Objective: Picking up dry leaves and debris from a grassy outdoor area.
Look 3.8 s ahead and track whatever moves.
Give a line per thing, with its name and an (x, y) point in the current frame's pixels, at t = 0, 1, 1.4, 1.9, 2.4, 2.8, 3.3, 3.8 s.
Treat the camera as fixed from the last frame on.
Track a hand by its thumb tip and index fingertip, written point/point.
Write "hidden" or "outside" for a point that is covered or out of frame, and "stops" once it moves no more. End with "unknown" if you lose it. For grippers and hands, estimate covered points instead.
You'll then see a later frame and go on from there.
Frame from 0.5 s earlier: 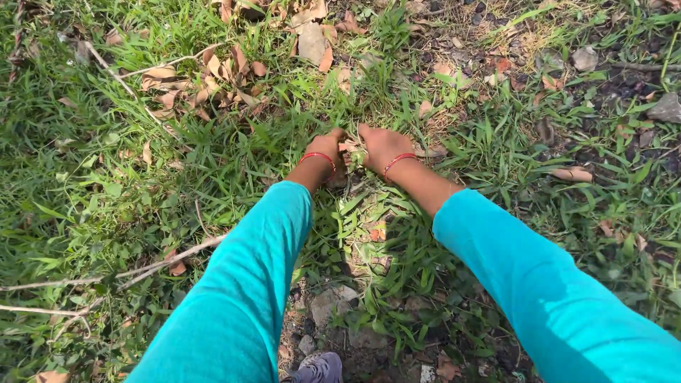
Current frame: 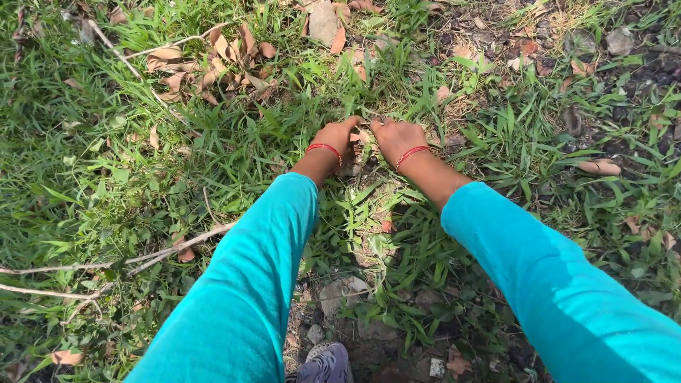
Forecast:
bunch of curled brown dry leaves: (354, 138) (378, 137) (416, 155) (456, 149) (533, 172) (515, 172) (474, 125) (580, 61)
bunch of pale dry leaves and twigs: hidden (405, 127) (438, 139) (528, 117) (585, 170) (568, 174) (555, 125) outside
left hand: (345, 145)/(353, 127) (355, 137)/(374, 125) (393, 142)/(415, 135) (452, 136)/(456, 126) (518, 175)/(538, 163) (513, 172)/(526, 160) (475, 124)/(482, 108) (568, 51)/(600, 25)
right hand: (387, 133)/(378, 123) (414, 137)/(421, 122) (447, 146)/(454, 137) (541, 120)/(545, 115) (595, 176)/(607, 173) (574, 186)/(584, 175) (564, 141)/(573, 126) outside

